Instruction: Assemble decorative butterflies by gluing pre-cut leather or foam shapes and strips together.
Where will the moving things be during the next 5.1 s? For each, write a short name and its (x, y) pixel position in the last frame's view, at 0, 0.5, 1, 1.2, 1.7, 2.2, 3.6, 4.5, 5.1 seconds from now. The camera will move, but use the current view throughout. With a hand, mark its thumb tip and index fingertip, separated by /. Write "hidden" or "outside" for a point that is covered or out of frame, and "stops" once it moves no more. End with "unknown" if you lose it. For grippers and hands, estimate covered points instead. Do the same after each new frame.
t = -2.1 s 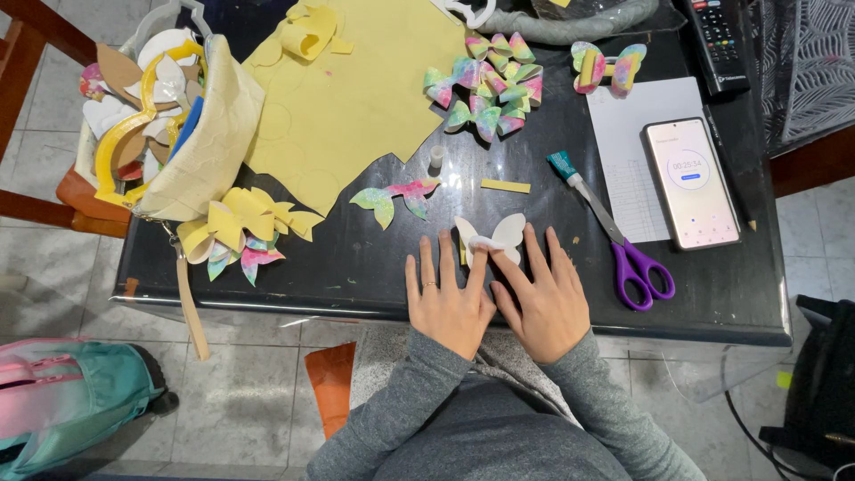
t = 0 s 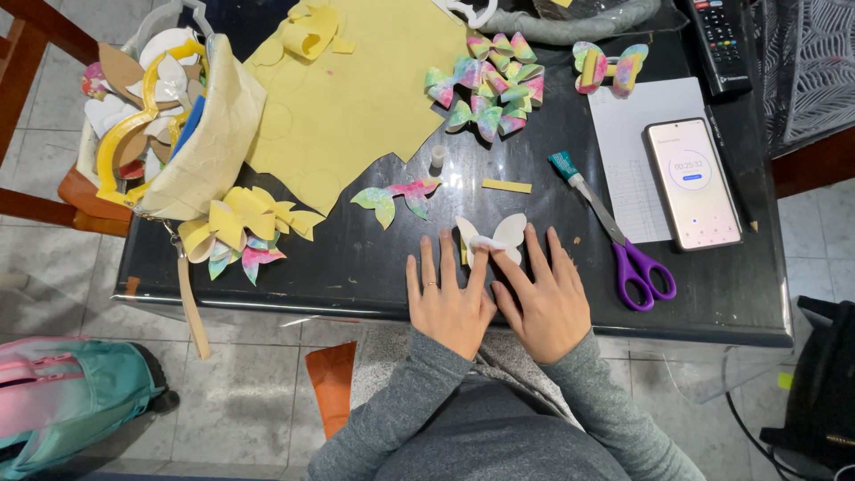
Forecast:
yellow foam strip: (508, 186) (508, 186) (508, 186) (508, 186) (508, 186) (508, 186) (508, 186) (506, 174) (533, 262)
right hand: (495, 281)/(493, 248) (495, 282)/(492, 248) (495, 282)/(493, 248) (494, 282)/(493, 247) (495, 281)/(493, 248) (494, 281)/(492, 248) (563, 248)/(557, 224) (526, 179)/(527, 170) (560, 262)/(555, 255)

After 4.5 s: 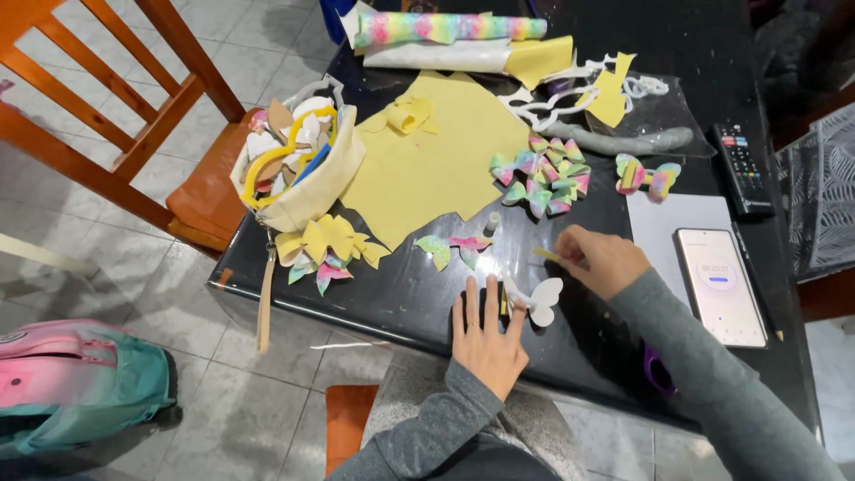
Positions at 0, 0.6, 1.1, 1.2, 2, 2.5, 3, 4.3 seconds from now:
yellow foam strip: (549, 255) (571, 327) (585, 326) (551, 337) (551, 339) (559, 341) (555, 343) (552, 348)
teal glue tube: (604, 254) (604, 254) (604, 254) (604, 254) (627, 272) (642, 283) (612, 313) (605, 343)
left hand: (510, 336)/(519, 304) (517, 336)/(521, 306) (528, 347)/(540, 340) (543, 351)/(554, 340) (548, 329)/(545, 328) (556, 331)/(552, 329) (550, 333)/(547, 335) (548, 345)/(548, 342)
right hand: (565, 263)/(567, 255) (594, 334)/(590, 326) (598, 339)/(598, 339) (575, 368)/(562, 363) (605, 250)/(618, 256) (667, 269)/(647, 265) (630, 307)/(618, 303) (624, 341)/(614, 342)

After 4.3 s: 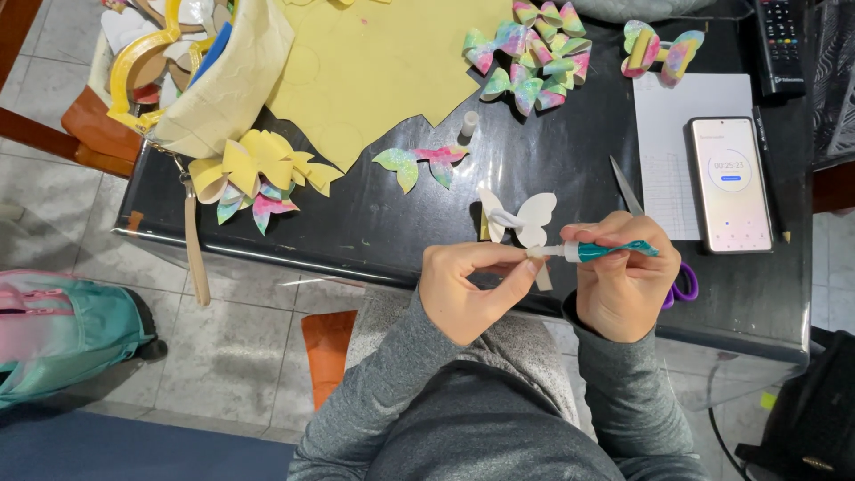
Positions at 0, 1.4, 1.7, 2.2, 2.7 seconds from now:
yellow foam strip: (541, 270) (534, 259) (537, 245) (583, 205) (574, 186)
teal glue tube: (598, 250) (587, 162) stops
left hand: (535, 262)/(535, 257) (531, 251)/(529, 248) (535, 239)/(528, 228) (548, 243)/(555, 179) (505, 227)/(503, 208)
right hand: (622, 247)/(609, 247) (592, 160)/(593, 152) (575, 180)/(577, 166) (582, 216)/(587, 206) (558, 216)/(579, 181)

